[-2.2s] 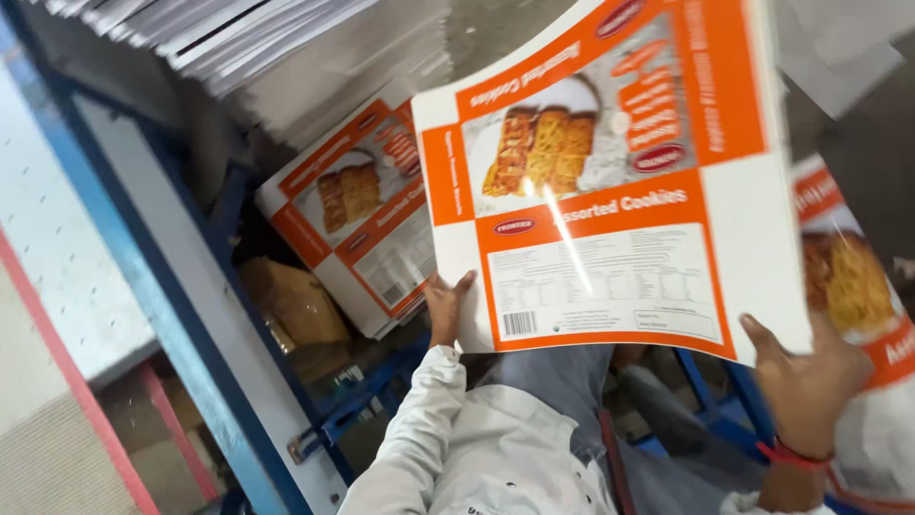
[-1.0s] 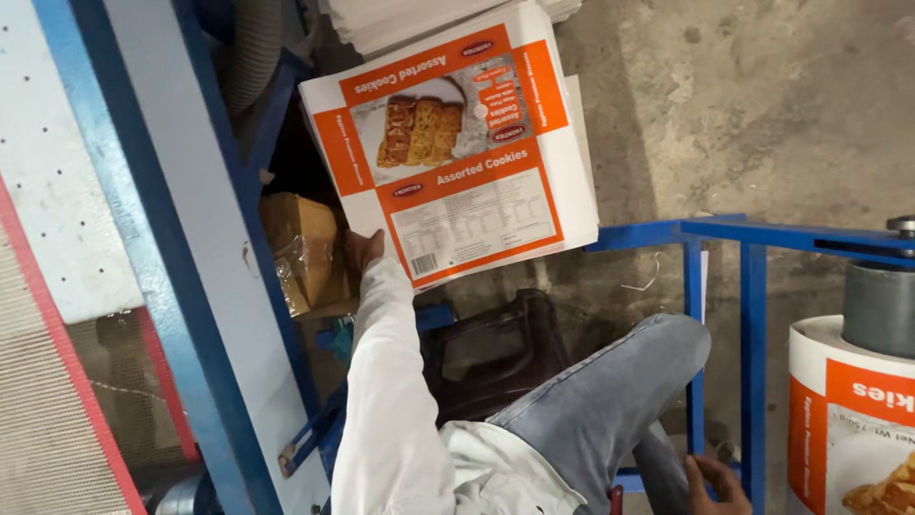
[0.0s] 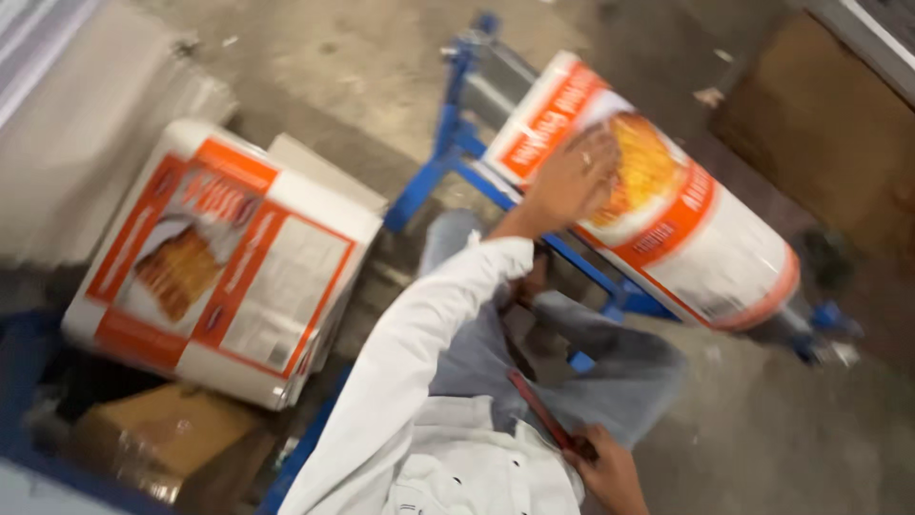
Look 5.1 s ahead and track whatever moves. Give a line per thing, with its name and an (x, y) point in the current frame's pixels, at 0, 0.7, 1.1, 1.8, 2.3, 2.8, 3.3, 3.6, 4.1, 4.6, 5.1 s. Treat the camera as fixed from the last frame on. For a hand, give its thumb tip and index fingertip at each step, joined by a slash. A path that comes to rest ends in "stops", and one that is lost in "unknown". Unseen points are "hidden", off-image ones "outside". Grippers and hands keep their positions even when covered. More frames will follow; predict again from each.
roll of printed sheets on a grey roller: (646, 197) (545, 172) (537, 190) (555, 187) (550, 194) (556, 191) (557, 191) (559, 185) (558, 196) stops
long red knife with wooden handle: (555, 425) (618, 405) (713, 362) (523, 291) (724, 362) (629, 324) (657, 334) (709, 349) (646, 328) (712, 340) (751, 353)
left hand: (613, 180)/(619, 154) (658, 141)/(627, 133) (655, 217)/(655, 187) (629, 215)/(635, 189) (634, 186)/(646, 163) (613, 212)/(651, 174) (609, 225)/(644, 183) (634, 181)/(640, 167) (619, 235)/(651, 189) (620, 213)/(651, 177) (634, 203)/(659, 170)
right hand: (569, 451)/(579, 433) (593, 406)/(581, 404) (684, 342)/(681, 338) (508, 274)/(505, 255) (705, 339)/(701, 340) (612, 288)/(604, 289) (662, 296)/(679, 296) (696, 318)/(685, 320) (654, 281)/(646, 289) (723, 302)/(708, 309) (741, 320)/(734, 325)

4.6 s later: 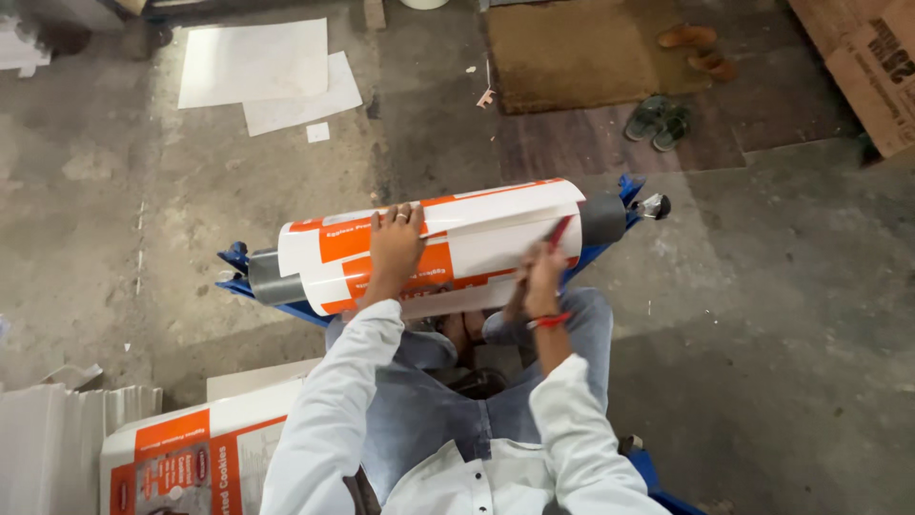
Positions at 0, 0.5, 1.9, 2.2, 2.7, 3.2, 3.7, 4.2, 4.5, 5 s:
long red knife with wooden handle: (538, 265) (567, 250) (553, 255) (509, 288) (490, 290) (536, 265) (495, 294) (534, 265) (528, 292) (475, 295)
left hand: (427, 237)/(420, 201) (431, 223)/(423, 192) (428, 224)/(425, 199) (433, 238)/(422, 206) (423, 233)/(424, 204) (429, 211)/(427, 204) (426, 236)/(427, 212) (429, 224)/(425, 198) (429, 247)/(425, 218) (429, 233)/(427, 226)
right hand: (541, 230)/(538, 243) (565, 230)/(564, 238) (549, 232)/(543, 240) (498, 264)/(495, 273) (488, 256)/(488, 266) (530, 242)/(531, 248) (477, 260)/(481, 274) (529, 235)/(527, 242) (519, 262)/(521, 274) (466, 266)/(465, 267)

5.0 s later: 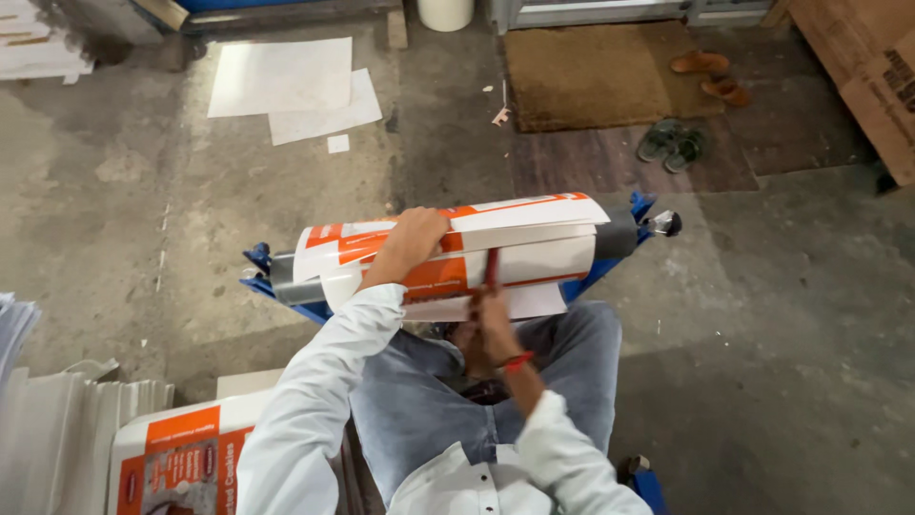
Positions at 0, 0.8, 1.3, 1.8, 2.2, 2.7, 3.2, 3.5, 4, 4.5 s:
long red knife with wooden handle: (486, 303) (531, 292) (514, 288) (391, 383) (503, 318) (556, 297) (570, 272) (437, 322) (489, 347) (505, 314)
left hand: (445, 241)/(442, 234) (442, 226)/(442, 219) (438, 238)/(439, 217) (442, 253)/(442, 251) (439, 258)/(441, 251) (433, 245)/(436, 234) (439, 252)/(442, 243) (440, 247)/(443, 242) (440, 263)/(439, 259) (428, 272)/(433, 255)
right hand: (479, 274)/(478, 276) (525, 276)/(527, 288) (516, 260)/(512, 263) (385, 310)/(377, 323) (504, 294)/(494, 300) (551, 276)/(547, 284) (565, 245)/(559, 255) (443, 292)/(425, 309) (480, 315)/(481, 327) (497, 292)/(491, 300)

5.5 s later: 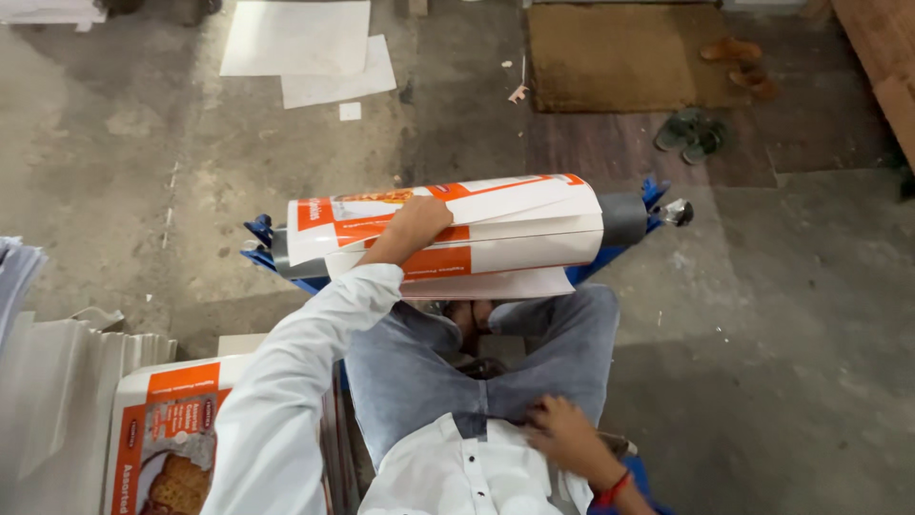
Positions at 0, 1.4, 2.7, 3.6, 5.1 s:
stack of printed cookie box sheets: hidden (477, 270) (435, 287) (406, 299) (496, 260)
roll of printed sheets on a grey roller: (448, 229) (550, 225) stops
left hand: (441, 222)/(442, 225) (343, 273)/(340, 281) (348, 360)/(338, 341) (277, 313)/(287, 309) (343, 255)/(352, 223)
right hand: (524, 439)/(525, 414) (581, 318)/(576, 300) (574, 280)/(568, 259) (530, 270)/(525, 262) (639, 270)/(625, 234)

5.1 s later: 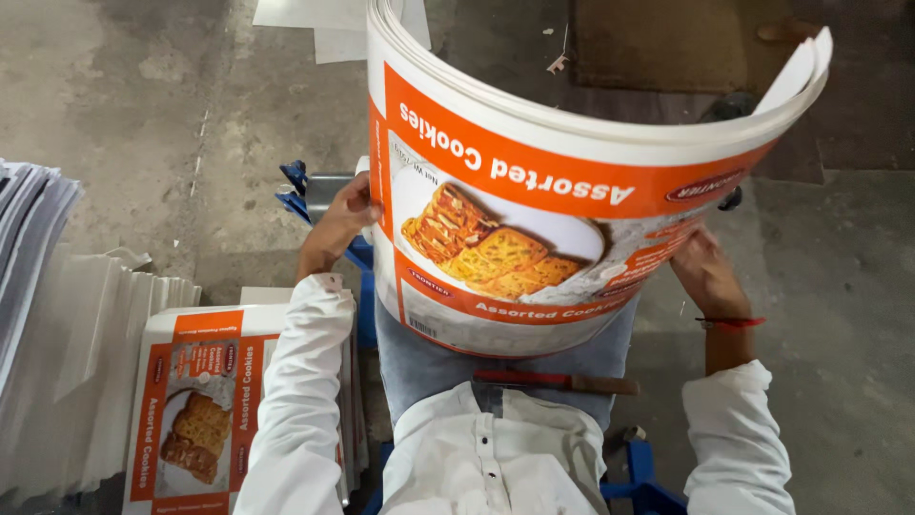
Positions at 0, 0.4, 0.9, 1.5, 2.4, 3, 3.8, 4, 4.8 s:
stack of printed cookie box sheets: (536, 229) (535, 177) (552, 95) (552, 227) (528, 181) (553, 245) (539, 208) (542, 206) (473, 162)
left hand: (380, 211)/(389, 179) (384, 181)/(358, 157) (450, 269)/(451, 230) (515, 288)/(522, 277) (509, 247)/(511, 242) (478, 137)/(425, 103) (391, 247)/(391, 223) (415, 240)/(409, 225) (365, 317)/(356, 310)
right hand: (687, 252)/(676, 213) (683, 218)/(712, 184) (831, 51)/(876, 26) (512, 289)/(498, 240) (598, 104)/(600, 74) (630, 261)/(630, 252) (659, 298)/(667, 281) (645, 286)/(659, 275) (622, 245)/(641, 231)

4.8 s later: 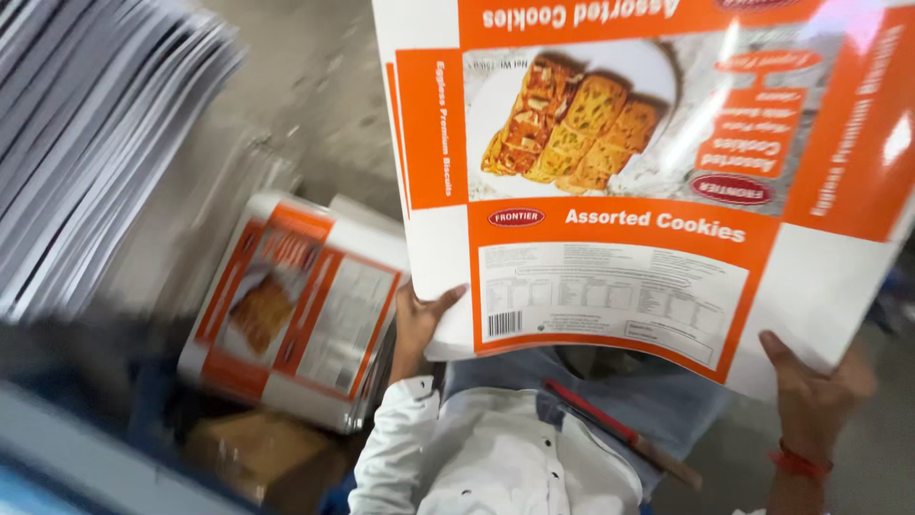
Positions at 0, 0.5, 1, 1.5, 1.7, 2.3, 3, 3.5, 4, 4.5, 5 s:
stack of printed cookie box sheets: (629, 179) (313, 231) (297, 314) (306, 301) stops
roll of printed sheets on a grey roller: (532, 193) (532, 193) (532, 193) (532, 193) (532, 193) (723, 212) (764, 238) (753, 239) (781, 245) (761, 250) (761, 243)
long red knife with wooden handle: (622, 433) (622, 433) (622, 433) (622, 433) (605, 404) (789, 331) (574, 301) (811, 329) (633, 291) (665, 307) (664, 280)
left hand: (460, 289)/(451, 277) (304, 351)/(297, 356) (288, 397)/(289, 411) (320, 303)/(293, 319) (444, 229)/(435, 221) (616, 183)/(602, 157) (640, 203)/(638, 173) (619, 180)/(632, 143) (640, 234)/(638, 166) (653, 179)/(637, 165) (646, 201)/(649, 168)
right hand: (762, 337)/(791, 332) (442, 227)/(450, 196) (534, 262)/(532, 257) (639, 396)/(641, 382) (638, 437)/(645, 421) (735, 343)/(731, 341) (535, 275)/(527, 270) (760, 301)/(758, 302) (610, 248)/(595, 255) (611, 284)/(610, 275) (645, 261)/(636, 244)

